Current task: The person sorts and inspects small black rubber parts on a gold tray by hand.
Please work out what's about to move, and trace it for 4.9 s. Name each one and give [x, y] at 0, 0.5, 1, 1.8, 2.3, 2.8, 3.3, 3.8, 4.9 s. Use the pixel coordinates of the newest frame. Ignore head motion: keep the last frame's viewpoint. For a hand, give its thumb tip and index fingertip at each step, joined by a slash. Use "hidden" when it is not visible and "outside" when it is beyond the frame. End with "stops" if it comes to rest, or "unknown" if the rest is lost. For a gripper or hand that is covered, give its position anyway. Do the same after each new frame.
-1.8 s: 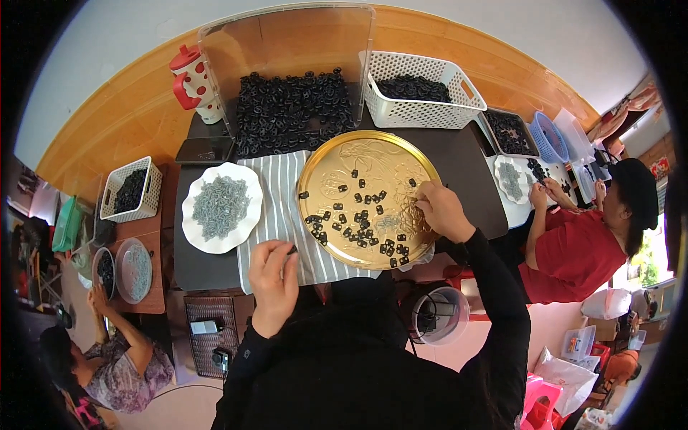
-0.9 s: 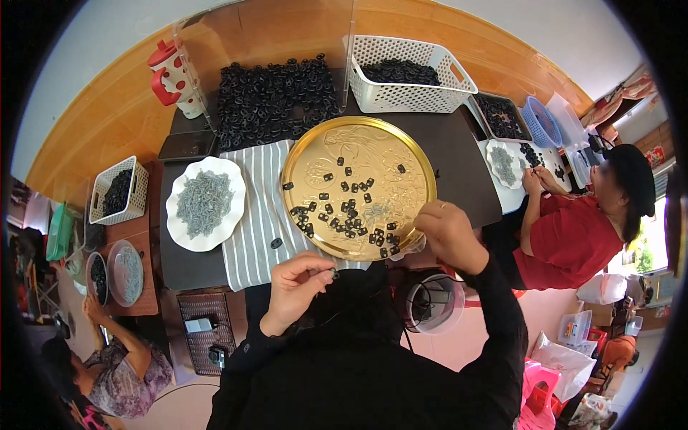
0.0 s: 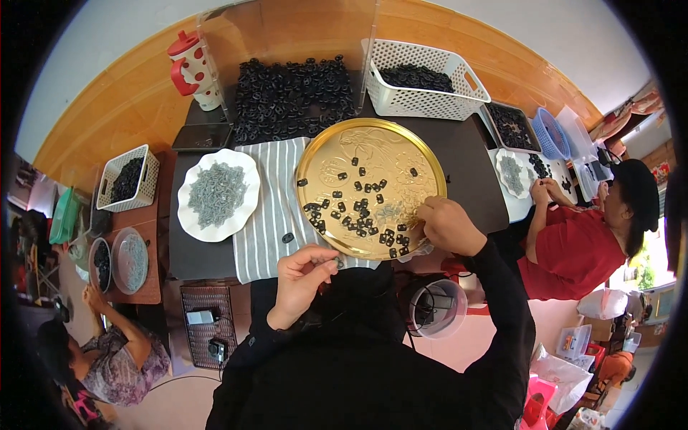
black oval plastic cap: [288, 238] [288, 238] [288, 238] [288, 238] [289, 238] [296, 241] [294, 251] [296, 249] [295, 264]
small black slotted clip piece: [338, 261] [338, 256] [333, 258] [269, 255] [261, 258] [283, 263] [291, 262] [291, 257] [297, 268]
left hand: [334, 263]/[338, 253] [333, 259]/[336, 246] [330, 261]/[331, 249] [267, 262]/[265, 249] [257, 261]/[255, 250] [281, 267]/[277, 244] [292, 266]/[289, 243] [292, 265]/[290, 244] [297, 273]/[295, 253]
right hand: [426, 222]/[428, 220] [367, 242]/[364, 242] [344, 251]/[341, 250] [446, 219]/[447, 209] [294, 244]/[299, 238] [306, 243]/[301, 233] [307, 251]/[302, 244] [309, 249]/[303, 243] [305, 268]/[300, 255]

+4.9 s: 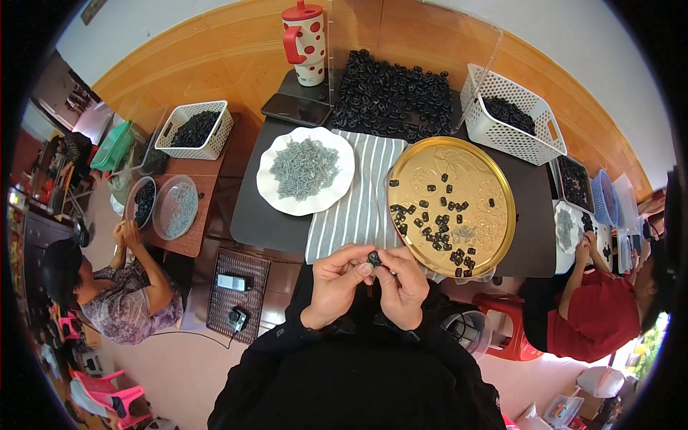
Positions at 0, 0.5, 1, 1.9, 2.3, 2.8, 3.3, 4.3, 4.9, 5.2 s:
black oval plastic cap: [373, 258] [379, 270] [543, 111] hidden hidden hidden hidden hidden hidden hidden
handful of black plastic parts: hidden hidden hidden hidden hidden hidden [394, 84] [453, 188] [444, 191] [444, 191]
left hand: [369, 267]/[373, 248] [375, 276]/[379, 260] [367, 239]/[369, 221] [369, 238]/[373, 220] [371, 240]/[375, 224] [371, 246]/[376, 227] [372, 241]/[377, 225] [370, 229]/[374, 216] [366, 233]/[369, 221] [368, 245]/[372, 232]
right hand: [378, 265]/[381, 251] [384, 275]/[387, 265] [548, 121]/[544, 116] [428, 154]/[423, 124] [405, 147]/[410, 119] [402, 71]/[401, 79] [405, 63]/[403, 71] [461, 163]/[455, 163] [478, 220]/[476, 210] [476, 255]/[474, 247]

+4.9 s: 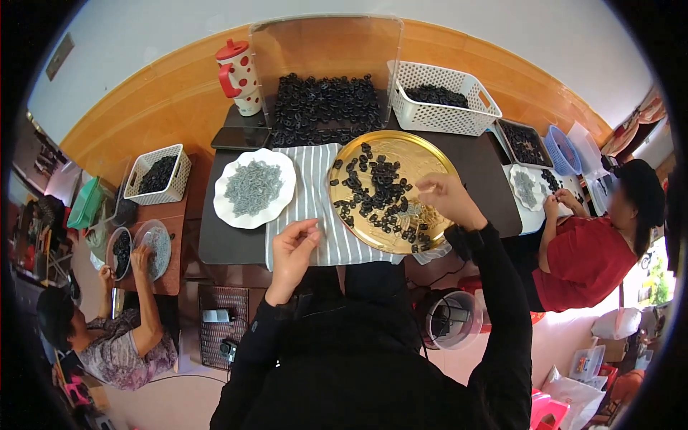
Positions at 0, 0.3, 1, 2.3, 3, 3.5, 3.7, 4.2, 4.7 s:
left hand: [317, 235]/[318, 223] [320, 244]/[322, 232] [332, 253]/[335, 240] [317, 235]/[319, 226] [376, 234]/[382, 228] [375, 234]/[381, 230] [374, 236]/[380, 227] [350, 241]/[354, 229] [343, 242]/[346, 232]
right hand: [422, 198]/[419, 190] [429, 231]/[425, 224] [416, 209]/[412, 201] [432, 224]/[429, 219] [426, 226]/[425, 221] [425, 233]/[426, 231] [424, 235]/[424, 232] [369, 236]/[367, 234] [359, 238]/[357, 235]

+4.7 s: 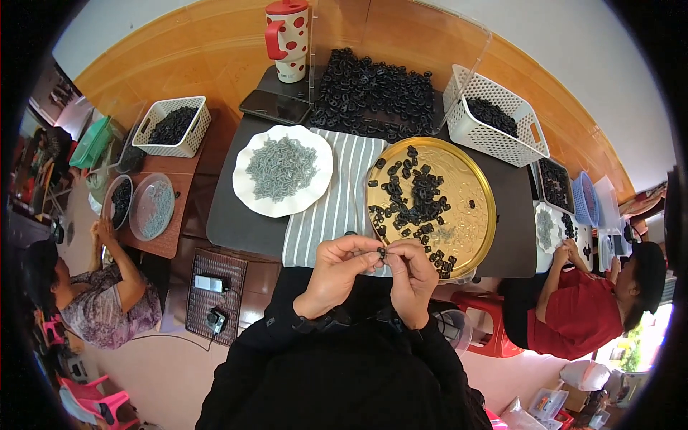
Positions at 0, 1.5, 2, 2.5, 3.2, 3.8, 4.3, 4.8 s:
black oval plastic cap: [350, 234] [350, 234] [348, 239] [361, 253] [374, 251] [377, 249] [372, 253] [370, 254]
small black slotted clip piece: [382, 253] [350, 249] [323, 250] [343, 248] [355, 255] [358, 257] stops
left hand: [374, 255]/[380, 245] [346, 253]/[350, 238] [321, 252]/[324, 241] [339, 251]/[345, 236] [349, 257]/[353, 245] [353, 258]/[357, 247] stops
right hand: [392, 255]/[392, 251] [386, 249]/[384, 239] [362, 243]/[358, 234] [366, 254]/[361, 241] [384, 253]/[376, 241] [384, 253]/[380, 242] [378, 256]/[376, 247] [377, 257]/[375, 248]

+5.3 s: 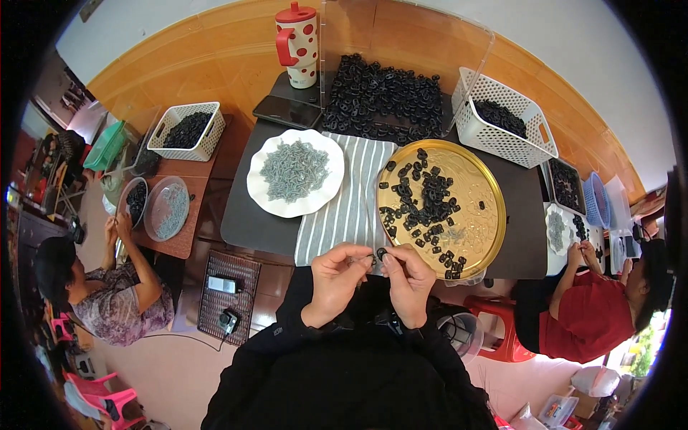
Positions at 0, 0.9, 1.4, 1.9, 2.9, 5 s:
black oval plastic cap: [382, 253] [378, 262] [378, 261] [376, 265] [380, 267] hidden
left hand: [368, 260]/[370, 250] [374, 272]/[379, 253] [372, 271]/[375, 250] [369, 275]/[372, 258] [373, 277]/[378, 257] [380, 273]/[386, 262]
right hand: [386, 257]/[384, 249] [386, 263]/[381, 258] [383, 269]/[382, 250] [378, 274]/[380, 254] [382, 275]/[383, 258] [454, 207]/[455, 204]

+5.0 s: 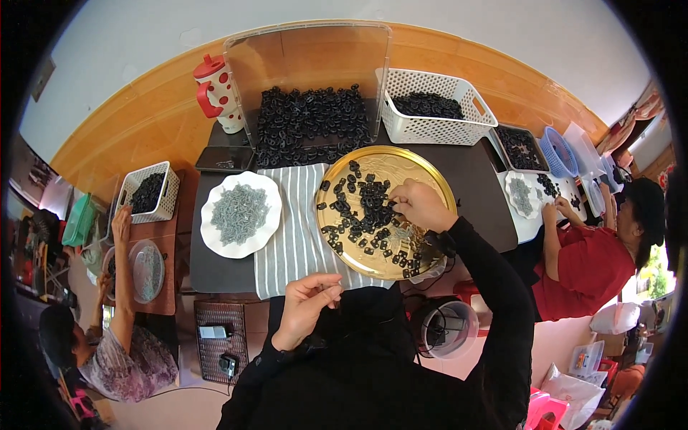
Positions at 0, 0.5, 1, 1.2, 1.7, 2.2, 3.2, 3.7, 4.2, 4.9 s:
black oval plastic cap: hidden hidden [318, 263] [310, 258] stops
small black slotted clip piece: hidden hidden hidden hidden hidden hidden [354, 269] [349, 272] [323, 273] [291, 274]
left hand: [337, 289]/[340, 277] [348, 281]/[355, 268] [314, 267]/[317, 259] [305, 260]/[308, 251] [345, 262]/[347, 255] [365, 256]/[367, 250] [348, 270]/[352, 253] [343, 272]/[345, 260] [318, 273]/[318, 259] [287, 277]/[285, 263]
right hand: [400, 206]/[401, 204] [372, 290]/[368, 278] [422, 239]/[420, 235] [422, 239]/[421, 236] [422, 242]/[421, 238] [413, 260]/[414, 258] [361, 263]/[360, 262] [354, 266]/[355, 268] [368, 250]/[361, 244] [317, 267]/[313, 262]

